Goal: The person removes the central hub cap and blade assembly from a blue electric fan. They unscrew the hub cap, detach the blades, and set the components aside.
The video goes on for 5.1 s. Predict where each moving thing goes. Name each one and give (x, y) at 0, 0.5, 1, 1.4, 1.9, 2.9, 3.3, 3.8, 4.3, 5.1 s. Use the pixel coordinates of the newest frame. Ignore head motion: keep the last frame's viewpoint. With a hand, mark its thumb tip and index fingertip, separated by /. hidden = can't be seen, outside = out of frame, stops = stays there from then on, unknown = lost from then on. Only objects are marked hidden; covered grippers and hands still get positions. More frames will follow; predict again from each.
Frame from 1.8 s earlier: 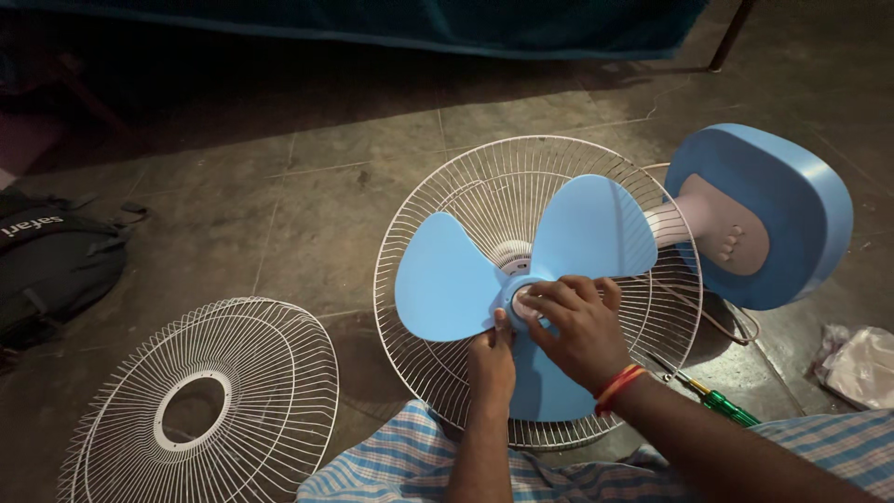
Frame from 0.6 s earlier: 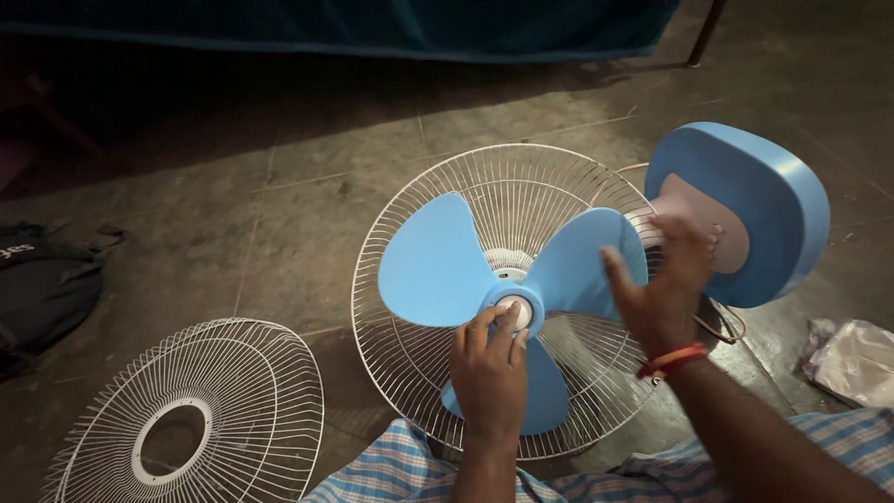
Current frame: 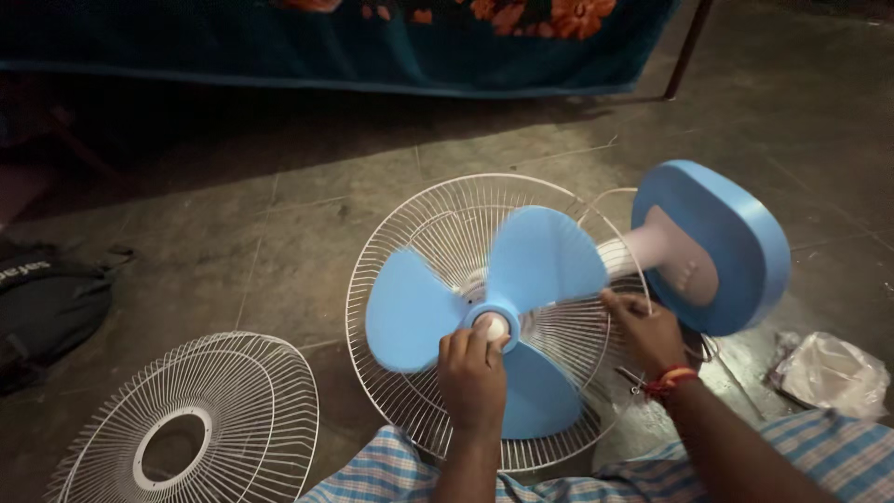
left hand: (501, 338)/(487, 319) (508, 343)/(483, 323) (499, 343)/(498, 323) (501, 346)/(497, 322) (512, 347)/(494, 322) (506, 351)/(493, 317) (498, 347)/(486, 309) (506, 348)/(484, 310) (504, 353)/(510, 329) (513, 349)/(497, 322)
right hand: (608, 298)/(608, 304) (553, 338)/(570, 299) (527, 344)/(546, 340) (527, 341)/(539, 330) (528, 341)/(538, 327) (529, 345)/(539, 335) (529, 347)/(538, 332) (603, 301)/(611, 291) (831, 306)/(839, 316) (809, 379)/(810, 354)

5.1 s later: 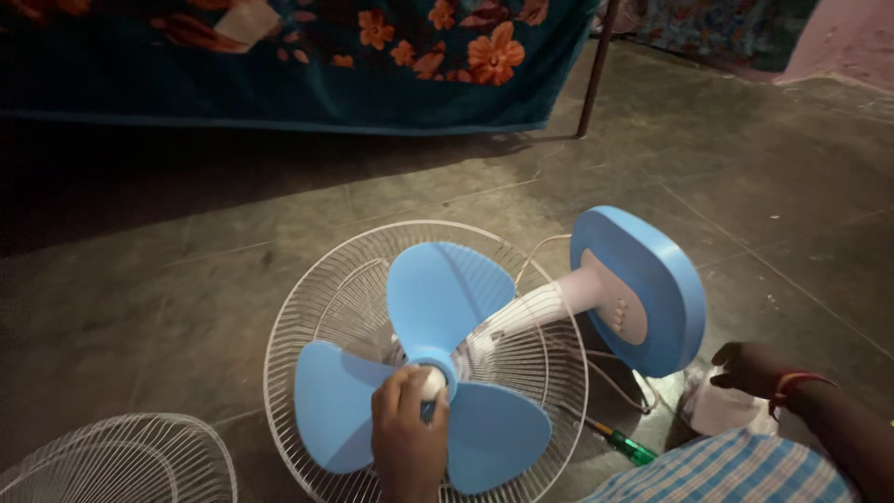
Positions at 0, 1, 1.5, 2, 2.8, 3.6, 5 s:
blue three-blade fan propeller: (427, 377) (427, 377) (427, 377) (427, 377) (427, 377) (423, 365) (429, 359)
white round hub cap: (429, 383) (420, 382) (415, 382) (411, 378) (408, 373) (422, 372) (430, 366)
white tissue wipe: (726, 398) (707, 384) (686, 339) (458, 393) (447, 389) (450, 374) (455, 411)
left hand: (442, 396)/(423, 369) (432, 401)/(427, 381) (423, 401)/(411, 373) (419, 398)/(409, 363) (440, 399)/(440, 383) (436, 404)/(438, 372) (437, 389)/(410, 386)
right hand: (712, 381)/(710, 357) (718, 359)/(717, 361) (675, 310)/(667, 295) (464, 358)/(466, 354) (452, 384)/(446, 385) (461, 378)/(460, 369) (461, 419)/(461, 404)

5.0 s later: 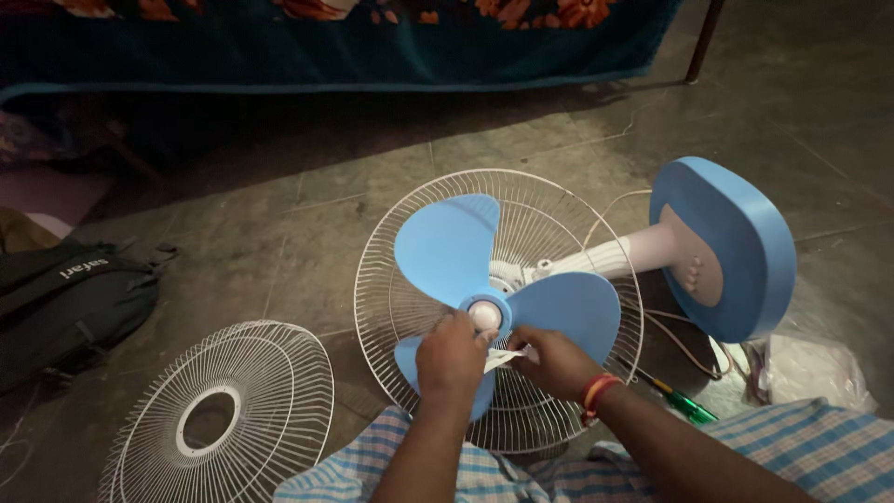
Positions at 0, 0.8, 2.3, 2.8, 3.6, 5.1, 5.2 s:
white tissue wipe: (506, 358) (494, 301) (516, 296) (519, 297) (515, 296) stops
left hand: (490, 337)/(467, 332) (493, 324)/(468, 332) (479, 328)/(476, 313) (496, 323)/(465, 324) (481, 307)/(482, 324) (501, 332)/(509, 316) (493, 323)/(475, 306)
right hand: (511, 365)/(512, 353) (511, 326)/(499, 303) (509, 317)/(516, 311) stops

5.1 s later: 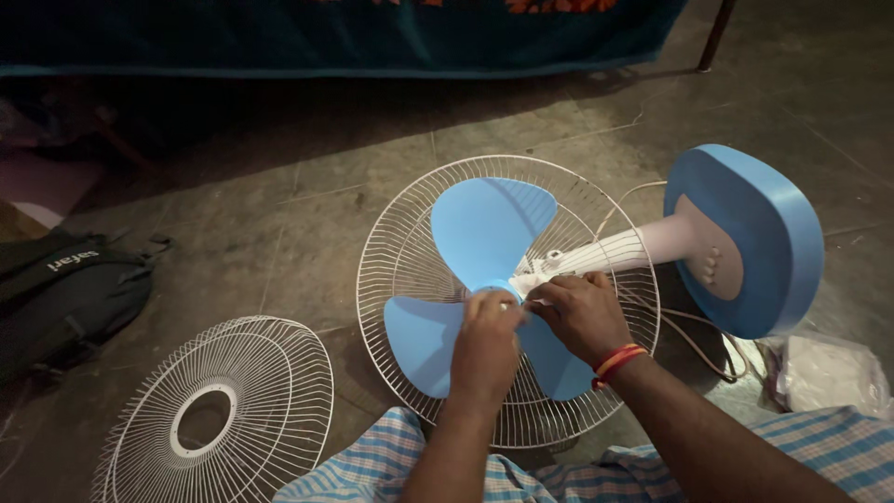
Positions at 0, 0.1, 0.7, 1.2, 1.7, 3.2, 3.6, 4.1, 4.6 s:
left hand: (518, 325)/(528, 308) (510, 316)/(491, 296) (546, 332)/(529, 321) (526, 336)/(513, 318) (518, 330)/(496, 302) (544, 352)/(535, 326) (518, 328)/(490, 303) (506, 318)/(470, 289) (514, 316)/(484, 307)

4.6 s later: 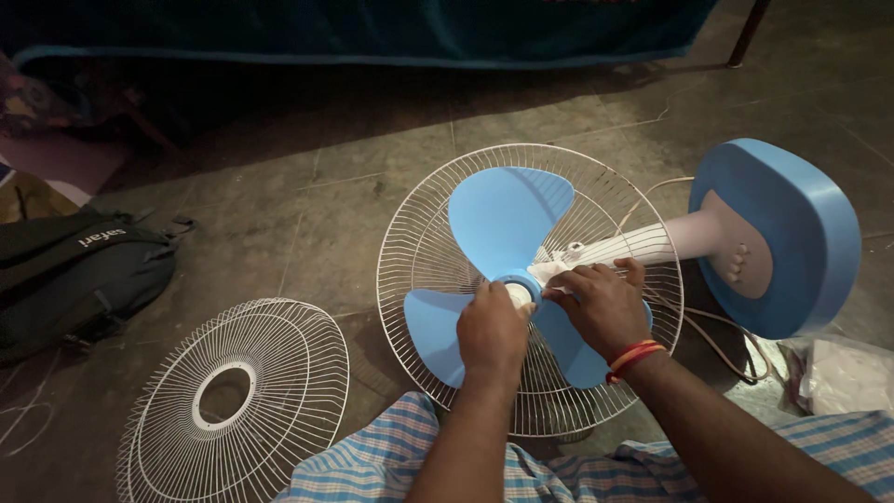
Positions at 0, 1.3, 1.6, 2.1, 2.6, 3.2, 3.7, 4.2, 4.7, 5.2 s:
white round hub cap: (515, 296) (511, 299) (516, 303) (510, 299) (516, 296) (516, 296) (516, 297) (520, 312) (483, 336) (499, 353)
white tissue wipe: (548, 271) (545, 270) (547, 273) (546, 272) (546, 270) (549, 269) (548, 266) (542, 269) (555, 251) (516, 313)
left hand: (531, 307)/(502, 296) (573, 356)/(560, 341) (531, 320)/(505, 282) (531, 299)/(497, 305) (531, 299)/(515, 283) (528, 308)/(524, 288) (537, 303)/(493, 290) (522, 323)/(533, 301) (467, 322)/(508, 328) (479, 332)/(499, 336)
right hand: (544, 296)/(551, 292) (543, 296)/(552, 292) (546, 295)/(553, 292) (547, 295)/(556, 290) (548, 294)/(555, 291) (549, 292)/(554, 290) (544, 290)/(552, 287) (541, 291)/(550, 287) (561, 273)/(564, 253) (523, 322)/(520, 307)

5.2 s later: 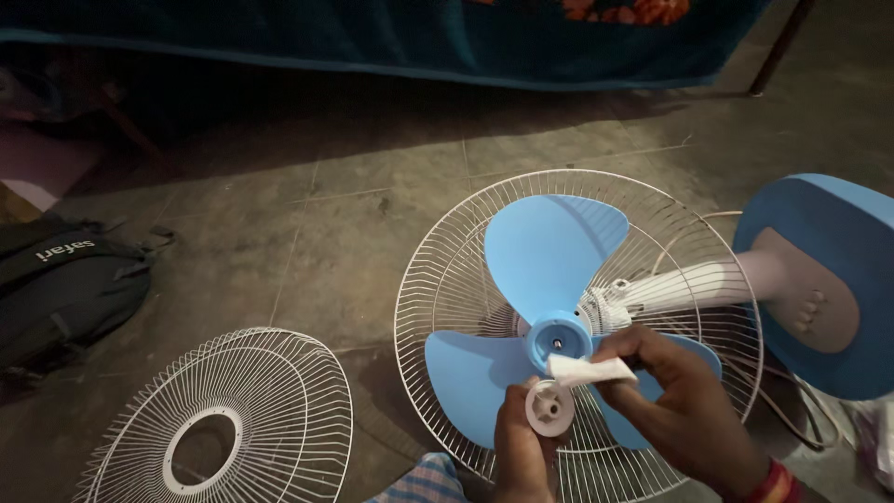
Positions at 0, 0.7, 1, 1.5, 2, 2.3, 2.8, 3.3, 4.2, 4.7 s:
white round hub cap: (549, 407) (541, 407) (541, 404) (537, 398) (533, 405) (533, 404) (525, 397) (509, 396) (519, 392) (524, 391)
white tissue wipe: (590, 370) (554, 407) (558, 408) (603, 349) (552, 416) (545, 407) (611, 445) (784, 417) (793, 456) (799, 494)
green-handled screwdriver: hidden (774, 467) (774, 467) (774, 467) (774, 467) (774, 467) (774, 467) (774, 467) (793, 486) (838, 450)
left hand: (525, 381)/(548, 385) (519, 388)/(543, 390) (522, 390)/(543, 397) (516, 367)/(544, 373) (512, 378)/(539, 378) (513, 379)/(539, 379) (502, 380)/(526, 383) (484, 380)/(529, 377) (494, 383)/(527, 386) (497, 380)/(526, 385)
right hand: (600, 382)/(595, 364) (553, 432)/(543, 399) (567, 425)/(562, 418) (603, 356)/(596, 336) (554, 438)/(546, 408) (550, 430)/(552, 409) (584, 406)/(580, 418) (786, 393)/(795, 397) (760, 428)/(762, 425) (830, 361)/(807, 382)

